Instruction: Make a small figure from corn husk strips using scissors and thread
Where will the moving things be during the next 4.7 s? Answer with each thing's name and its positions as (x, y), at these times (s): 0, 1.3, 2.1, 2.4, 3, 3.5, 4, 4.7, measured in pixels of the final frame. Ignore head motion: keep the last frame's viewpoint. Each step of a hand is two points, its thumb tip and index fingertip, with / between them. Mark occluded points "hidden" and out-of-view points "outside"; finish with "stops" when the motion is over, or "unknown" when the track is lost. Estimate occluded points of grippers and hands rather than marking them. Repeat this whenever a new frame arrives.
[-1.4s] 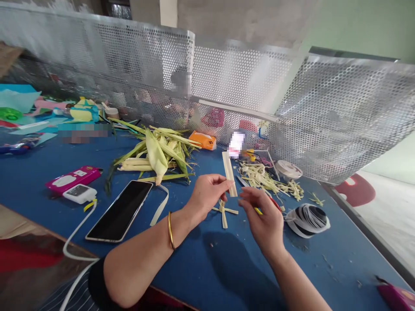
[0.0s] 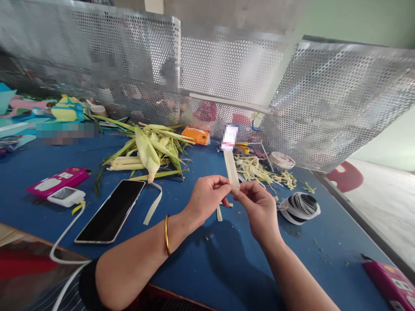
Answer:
left hand: (233, 186)/(236, 188) (234, 184)/(231, 187) (239, 188)/(236, 189) (237, 187)/(233, 189) (236, 186)/(231, 189) (238, 188)/(232, 189) (234, 188)/(234, 189) (241, 193)/(239, 192)
right hand: (234, 188)/(238, 188) (236, 192)/(230, 191) (236, 189)/(241, 191) (238, 187)/(245, 187) (238, 190)/(233, 193) (241, 188)/(239, 194) (239, 189)/(237, 194) (240, 189)/(244, 178)

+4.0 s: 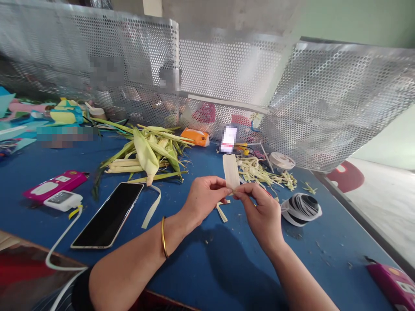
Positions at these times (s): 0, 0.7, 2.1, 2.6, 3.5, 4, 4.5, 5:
pale corn husk strip: (231, 173) (234, 177) (242, 173) (242, 172) (237, 173) (232, 173) (228, 172) (228, 172)
right hand: (239, 191)/(237, 196) (240, 191)/(244, 179) (242, 188)/(249, 181) (243, 188)/(249, 183) (238, 189)/(243, 185) (240, 189)/(246, 188) (239, 193)/(235, 192) (240, 191)/(237, 194)

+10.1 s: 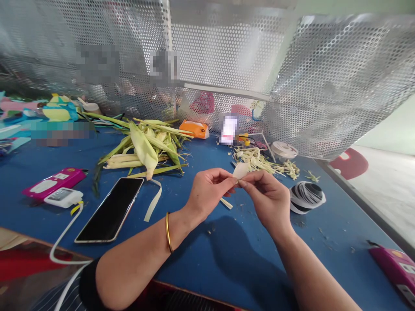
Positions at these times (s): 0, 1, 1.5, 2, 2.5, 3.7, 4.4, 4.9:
pale corn husk strip: (241, 171) (239, 173) (237, 174) (238, 176) (237, 177) (239, 177) (237, 179) (238, 181)

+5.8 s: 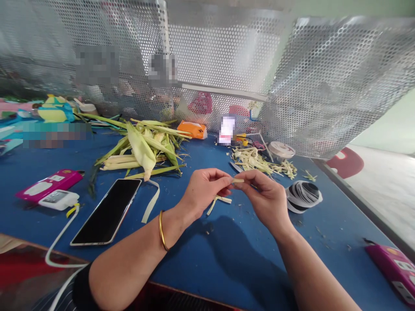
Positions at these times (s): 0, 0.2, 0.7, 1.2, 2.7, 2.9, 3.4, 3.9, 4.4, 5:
pale corn husk strip: (237, 181) (236, 182) (236, 182) (238, 178) (219, 166) (218, 164) (221, 167) (224, 171) stops
red and yellow scissors: (255, 186) (255, 186) (255, 186) (255, 186) (247, 177) (241, 175) (249, 180) stops
length of white thread: hidden hidden hidden hidden hidden hidden (289, 206) (289, 206) (313, 222) (349, 243)
black and white thread spool: (303, 195) (303, 195) (303, 195) (303, 195) (303, 195) (303, 195) (301, 197) (313, 198) (317, 199) (317, 199)
left hand: (235, 179)/(233, 182) (234, 179)/(233, 182) (237, 184)/(236, 186) (240, 179)/(237, 179) (226, 164)/(222, 168) (224, 163)/(221, 168) (228, 166)/(226, 172) (233, 171)/(228, 175) stops
right hand: (236, 182)/(235, 182) (237, 182)/(235, 183) (239, 180)/(238, 187) (239, 179)/(238, 185) (260, 187)/(257, 182) (248, 183)/(249, 177) (301, 193)/(302, 182) (315, 197)/(309, 185) (285, 203)/(282, 205) (359, 248)/(355, 245)

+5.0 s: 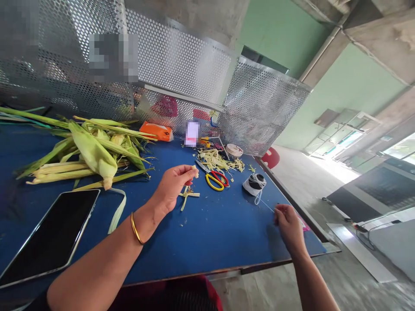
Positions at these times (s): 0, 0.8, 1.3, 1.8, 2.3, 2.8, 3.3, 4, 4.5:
pale corn husk strip: (195, 171) (218, 217) (207, 193) (205, 192) (201, 185) (203, 186) (199, 180) (182, 163) (190, 172)
red and yellow scissors: (214, 177) (214, 177) (214, 177) (229, 190) (252, 209) (239, 208) (225, 189) (232, 194) (232, 194)
length of white thread: (266, 204) (232, 204) (212, 214) (216, 192) (205, 189) (212, 191) (193, 201) (202, 171) (206, 193)
left hand: (202, 170)/(198, 174) (225, 218)/(221, 218) (214, 196)/(208, 196) (212, 192)/(206, 194) (206, 185)/(203, 187) (207, 188)/(203, 189) (204, 180)/(201, 182) (183, 163)/(183, 162) (194, 170)/(191, 173)
right hand: (276, 210)/(274, 209) (220, 239)/(211, 241) (234, 199)/(230, 196) unknown

